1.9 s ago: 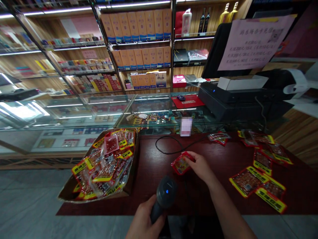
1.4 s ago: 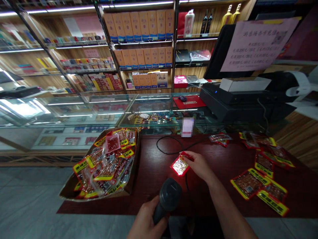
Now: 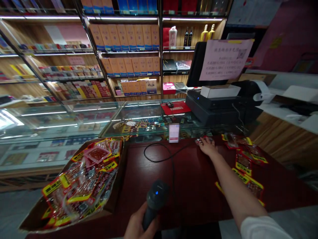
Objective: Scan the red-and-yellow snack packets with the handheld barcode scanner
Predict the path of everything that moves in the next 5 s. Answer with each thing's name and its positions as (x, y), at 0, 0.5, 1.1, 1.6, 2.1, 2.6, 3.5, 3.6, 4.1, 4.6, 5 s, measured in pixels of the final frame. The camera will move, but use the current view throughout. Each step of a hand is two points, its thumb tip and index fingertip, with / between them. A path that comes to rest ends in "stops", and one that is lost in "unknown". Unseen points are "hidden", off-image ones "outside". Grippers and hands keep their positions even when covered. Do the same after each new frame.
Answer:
handheld barcode scanner: (157, 197) (168, 191) (151, 202) (143, 202) (147, 200) (144, 199) (146, 186) (147, 183) (129, 201) (117, 209) (146, 190)
narrow clear snack packet: (202, 141) (191, 164) (192, 164) (167, 161) (169, 160) (168, 162) (167, 162) (167, 162) (151, 162) (94, 172) (96, 166)
small red snack packet with yellow print: (205, 152) (203, 157) (201, 164) (201, 164) (201, 164) (201, 164) (201, 164) (201, 164) (201, 164) (201, 164) (199, 161)
left hand: (161, 214)/(159, 211) (174, 208)/(172, 207) (158, 217)/(156, 218) (150, 219)/(149, 219) (152, 216)/(151, 220) (151, 214)/(148, 223) (153, 200)/(149, 206) (154, 196)/(150, 202) (137, 211)/(139, 213) (121, 222)/(127, 219) (152, 204)/(151, 206)
right hand: (199, 142)/(202, 138) (201, 168)/(197, 158) (192, 169)/(190, 163) (163, 161)/(162, 160) (168, 161)/(167, 160) (167, 162)/(166, 162) (166, 163)/(166, 162) (164, 164)/(166, 163) (152, 164)/(153, 161) (104, 172)/(105, 160) (196, 162)/(197, 156)

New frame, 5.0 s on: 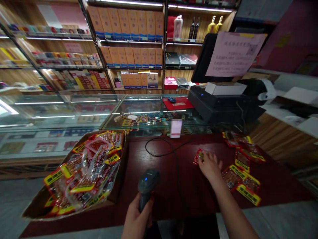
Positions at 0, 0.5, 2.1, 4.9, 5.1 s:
handheld barcode scanner: (148, 183) (157, 186) (160, 189) (162, 183) (159, 186)
small red snack packet with yellow print: (199, 157) (190, 158) (167, 160) hidden hidden
left hand: (155, 197)/(153, 199) (165, 201)/(162, 203) (160, 207)/(162, 205) (169, 199)/(165, 201) (166, 201)/(162, 203)
right hand: (197, 158)/(197, 152) (191, 160)/(191, 155) (172, 160)/(169, 157) (212, 154)/(217, 148) (216, 155)/(216, 150)

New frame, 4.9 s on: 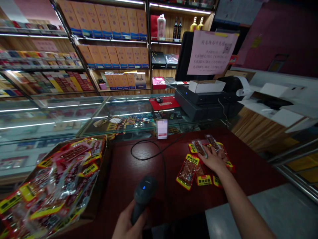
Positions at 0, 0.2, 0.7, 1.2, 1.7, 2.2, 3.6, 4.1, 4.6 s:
handheld barcode scanner: (145, 191) (141, 195) (130, 199) (128, 201) (125, 201) (123, 204) (88, 221) (109, 207) (123, 203)
red-and-yellow snack packet: (188, 171) (188, 171) (172, 182) (183, 167) (148, 172) (148, 170) (73, 156) (85, 152) (85, 152)
narrow clear snack packet: (200, 148) (200, 148) (200, 148) (200, 148) (200, 148) (200, 148) (200, 148) (200, 148) (189, 148)
left hand: (151, 209)/(148, 210) (147, 211)/(145, 213) (136, 217)/(135, 218) (132, 220)/(132, 220) (130, 219)/(129, 223) (126, 228)/(127, 228) (94, 235)/(103, 232) (114, 223)/(118, 225) (129, 221)/(128, 227)
right hand: (199, 152)/(203, 145) (201, 153)/(202, 148) (180, 182)/(181, 160) (192, 166)/(191, 156) (160, 167)/(160, 164) (157, 168)/(157, 165) (75, 164)/(60, 157) (160, 157)/(157, 151) (188, 152)/(187, 147)

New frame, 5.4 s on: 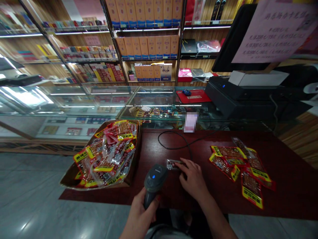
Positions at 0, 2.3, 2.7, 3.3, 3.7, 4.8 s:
handheld barcode scanner: (155, 180) hidden (165, 178) (166, 184) (169, 189) (141, 185)
red-and-yellow snack packet: (224, 167) hidden (205, 165) (206, 169) (195, 166) (113, 134)
right hand: (183, 172)/(175, 163) (204, 151)/(202, 145) (207, 173)/(207, 166) (207, 176)/(206, 161) (200, 167)/(193, 153) (129, 135)/(120, 137)

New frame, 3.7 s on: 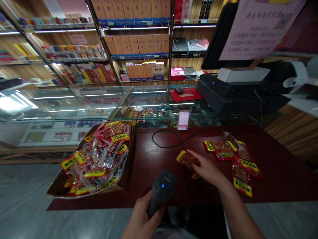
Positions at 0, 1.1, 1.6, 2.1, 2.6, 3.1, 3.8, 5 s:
handheld barcode scanner: (163, 188) (135, 187) (134, 188) (163, 179) (161, 181) (158, 182) (160, 182) (147, 184)
red-and-yellow snack packet: (188, 163) (102, 137) (79, 150) (91, 147) (91, 147) (91, 147) (91, 147) hidden
red-and-yellow snack packet: (219, 146) (219, 146) (219, 146) (219, 146) (201, 150) (195, 153) (190, 164) (161, 155)
left hand: (164, 208)/(165, 207) (140, 200)/(139, 203) (140, 201)/(140, 202) (168, 196)/(164, 201) (167, 197)/(164, 200) (164, 198)/(161, 200) (164, 201)/(163, 200) (152, 200)/(153, 199)
right hand: (193, 163)/(187, 150) (120, 137)/(110, 140) (104, 149)/(92, 151) (222, 154)/(221, 145) (205, 154)/(200, 145) (197, 154)/(194, 147) (196, 160)/(190, 156) (161, 153)/(159, 138)

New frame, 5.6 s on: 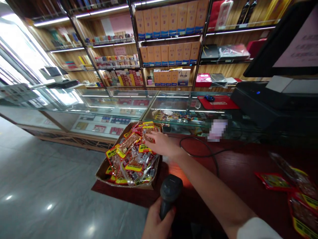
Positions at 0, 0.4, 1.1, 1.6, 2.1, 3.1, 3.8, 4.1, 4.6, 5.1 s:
handheld barcode scanner: (170, 190) (188, 188) (196, 191) (201, 203) (202, 207) (166, 190) (204, 192) (203, 191) (200, 193) (196, 189)
small red snack packet: (274, 181) (274, 181) (231, 176) (230, 172) (218, 170) (140, 137) (145, 136) stops
red-and-yellow snack packet: (304, 218) (304, 218) (304, 218) (304, 218) (304, 218) hidden (299, 209) (246, 194) (239, 192) (229, 170)
left hand: (178, 205)/(175, 206) (197, 207)/(190, 211) (208, 210)/(201, 212) (202, 224)/(205, 223) (202, 229)/(203, 227) (174, 205)/(172, 205) (216, 210)/(207, 212) (215, 210)/(206, 213) (210, 215)/(204, 215) (205, 215)/(201, 215)
right hand: (144, 143)/(143, 137) (246, 164)/(240, 154) (241, 183)/(240, 168) (241, 168)/(235, 162) (223, 164)/(218, 156) (138, 148)/(133, 147) (285, 210)/(287, 203) (255, 197)/(248, 185) (244, 184)/(254, 166) (240, 172)/(238, 170)

